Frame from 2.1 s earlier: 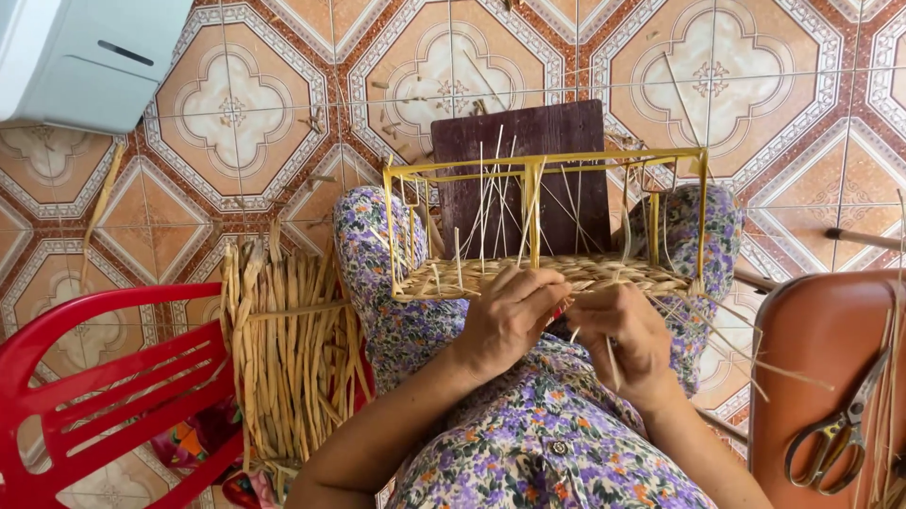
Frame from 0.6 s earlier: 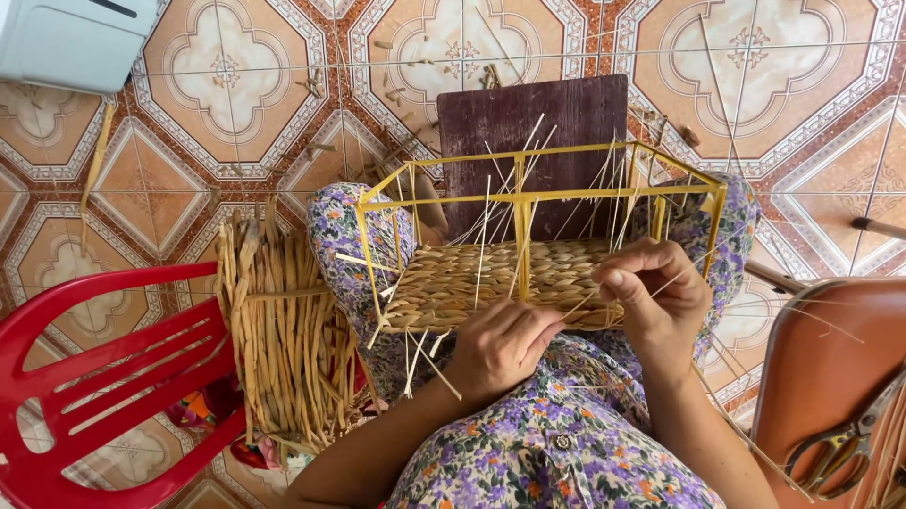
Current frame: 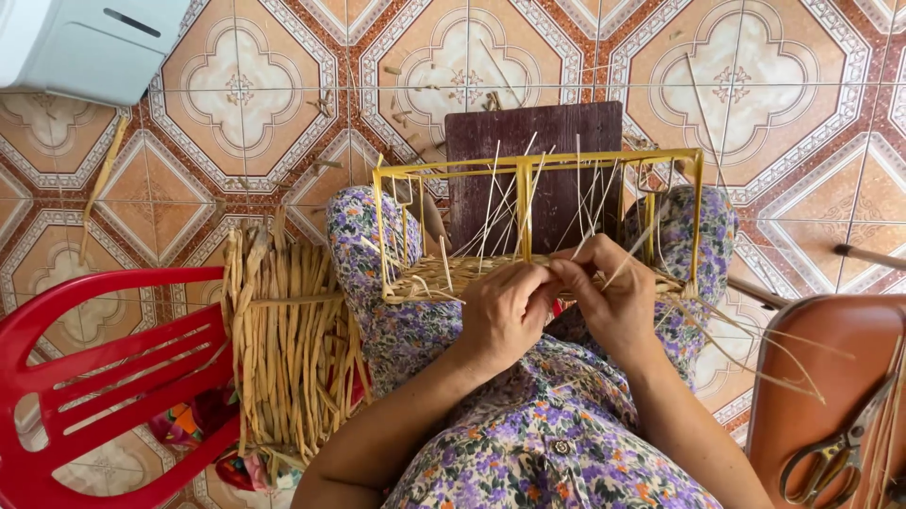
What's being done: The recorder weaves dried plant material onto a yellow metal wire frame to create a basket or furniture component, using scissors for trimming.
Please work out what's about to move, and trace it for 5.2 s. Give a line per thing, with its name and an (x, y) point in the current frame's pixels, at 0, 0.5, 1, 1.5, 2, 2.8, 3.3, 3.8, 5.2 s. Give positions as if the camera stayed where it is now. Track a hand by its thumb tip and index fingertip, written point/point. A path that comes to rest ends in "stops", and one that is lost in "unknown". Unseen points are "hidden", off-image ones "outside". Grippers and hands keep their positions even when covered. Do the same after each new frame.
left hand: (555, 282)/(551, 279) (554, 282)/(546, 274) (559, 292)/(542, 257) (565, 305)/(560, 299) (563, 281)/(540, 245) (556, 270)/(537, 241) (587, 282)/(579, 272) (586, 237)/(576, 224) (635, 261)/(607, 254)
right hand: (560, 265)/(567, 267) (547, 260)/(553, 255) (547, 209)/(559, 203) (594, 320)/(615, 320) (559, 187)/(577, 178) (612, 272)/(615, 239) (610, 291)/(620, 258) (610, 234)/(606, 229) (650, 219)/(650, 208)

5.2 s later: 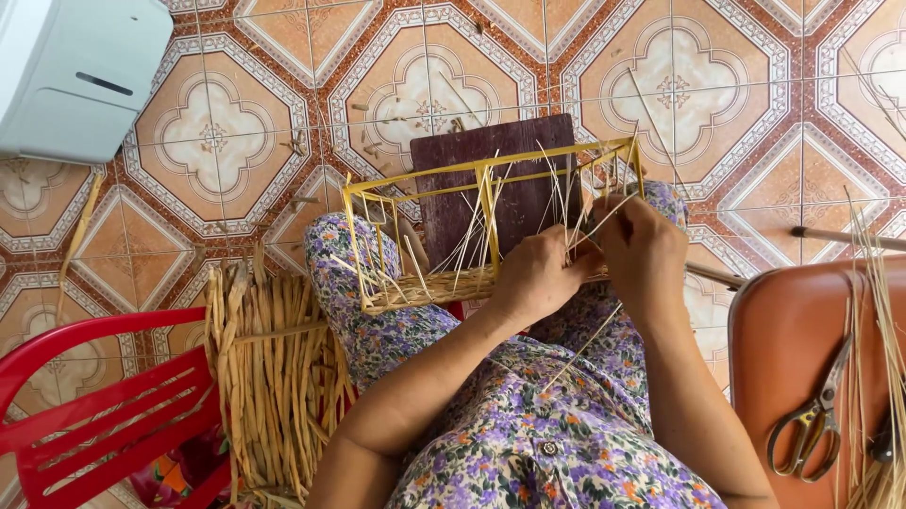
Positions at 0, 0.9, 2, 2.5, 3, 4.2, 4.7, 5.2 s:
yellow wire basket frame with woven base: (493, 230) (492, 227) (460, 220) (423, 247) (436, 237) (401, 201) (389, 199) (542, 226)
left hand: (600, 254)/(574, 251) (609, 254)/(601, 248) (526, 282)/(535, 262) (426, 294)/(433, 283) (402, 278)/(410, 268) (483, 362)/(453, 323) (312, 236)/(337, 234) (365, 297)/(391, 301)
right hand: (607, 213)/(606, 203) (637, 247)/(643, 236) (597, 252)/(601, 236) (529, 256)/(514, 247) (665, 112)/(667, 118) (474, 75)/(487, 89) (843, 179)/(826, 146) (721, 259)/(675, 246)

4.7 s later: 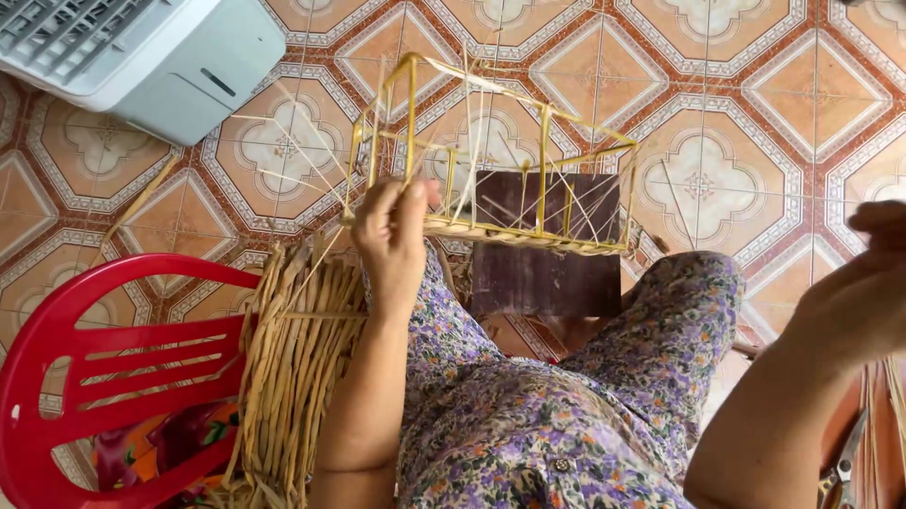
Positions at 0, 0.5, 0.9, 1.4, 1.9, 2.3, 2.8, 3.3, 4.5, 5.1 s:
yellow wire basket frame with woven base: (488, 170) (596, 230) (577, 241) (582, 232) (572, 221) (576, 228) (580, 228) (575, 226) stops
left hand: (421, 186)/(437, 192) (433, 262)/(451, 274) (437, 258)/(459, 280) (415, 245)/(408, 239) (493, 263)/(485, 242) (509, 253)/(512, 239) (512, 244)/(508, 237) (526, 302)/(526, 281) (524, 253)/(518, 252) (544, 293)/(538, 273)
right hand: (854, 220)/(839, 197) (748, 282)/(705, 273) (705, 256)/(673, 261) (710, 250)/(682, 249) (538, 288)/(539, 256) (523, 246)/(520, 226) (528, 240)/(526, 225) (535, 288)/(534, 282) (554, 254)/(557, 246) (553, 255)/(561, 245)

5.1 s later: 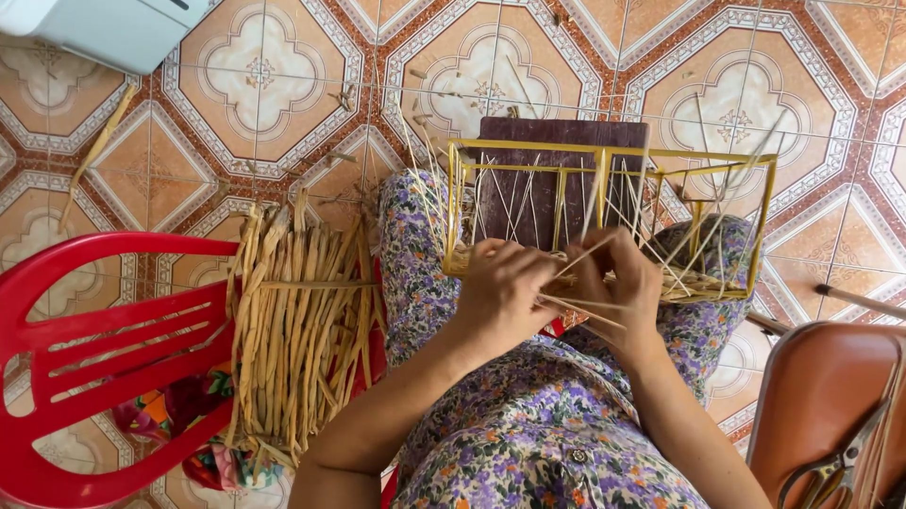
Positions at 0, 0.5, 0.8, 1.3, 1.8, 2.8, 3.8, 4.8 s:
yellow wire basket frame with woven base: (600, 226) (604, 230) (603, 227) (599, 220) (602, 215) (606, 216) (611, 214) (614, 208)
left hand: (560, 295)/(554, 274) (562, 303)/(570, 292) (560, 272)/(556, 272) (511, 275)/(513, 256) (525, 295)/(528, 277) (552, 284)/(541, 277) (555, 283)/(549, 261) (542, 183)/(558, 195)
right hand: (574, 254)/(585, 243) (590, 299)/(592, 295) (598, 294)/(592, 265) (482, 284)/(476, 247) (477, 291)/(490, 289) (583, 283)/(586, 273) (596, 299)/(614, 305) (641, 325)/(641, 308)

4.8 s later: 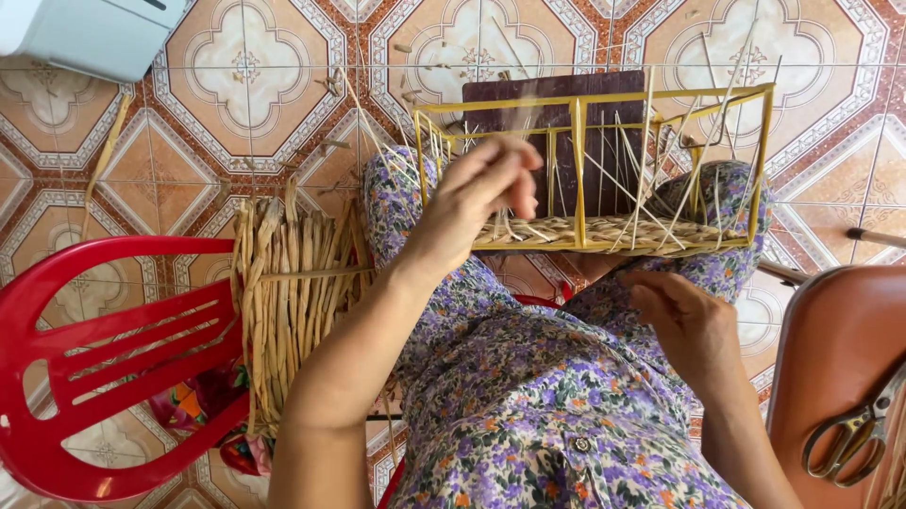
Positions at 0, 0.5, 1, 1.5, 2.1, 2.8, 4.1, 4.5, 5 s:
yellow wire basket frame with woven base: (587, 177) (588, 183) (572, 184) (563, 185) (565, 180) (564, 176) (553, 172) stops
left hand: (510, 158)/(528, 170) (618, 274)/(614, 225) (661, 249)/(647, 228) (650, 207)/(646, 196) (666, 231)/(652, 210) (670, 250)/(664, 226) (657, 246)/(656, 233) (661, 245)/(649, 242) (661, 178)/(651, 193)
right hand: (636, 296)/(635, 278) (665, 262)/(680, 241) (768, 243)/(799, 231) (673, 211)/(675, 215) (686, 213)/(693, 214) (694, 248)/(675, 223) (697, 242)/(720, 238) (704, 261)/(714, 266) (773, 265)/(745, 258)

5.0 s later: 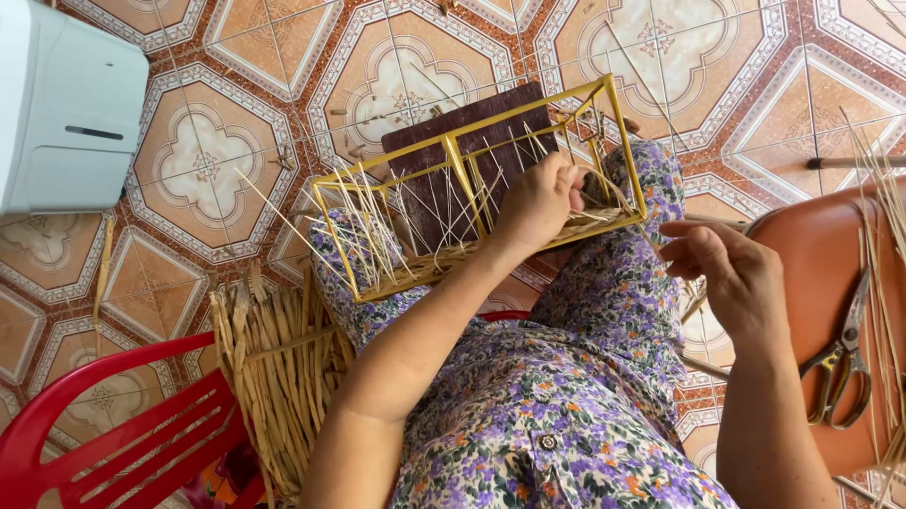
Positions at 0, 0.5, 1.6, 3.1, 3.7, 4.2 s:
yellow wire basket frame with woven base: (474, 195) (467, 195) (471, 204) (481, 215) (472, 217) (446, 218)
left hand: (573, 172)/(572, 187) (559, 177)/(574, 198) (529, 253)/(521, 242) (388, 291)/(370, 274) (389, 282)/(385, 279) (288, 336)/(293, 335)
right hand: (687, 230)/(666, 228) (665, 235)/(662, 223) (741, 226)/(719, 237) (589, 273)/(575, 266) (500, 256)/(501, 260) (572, 270)/(556, 263)

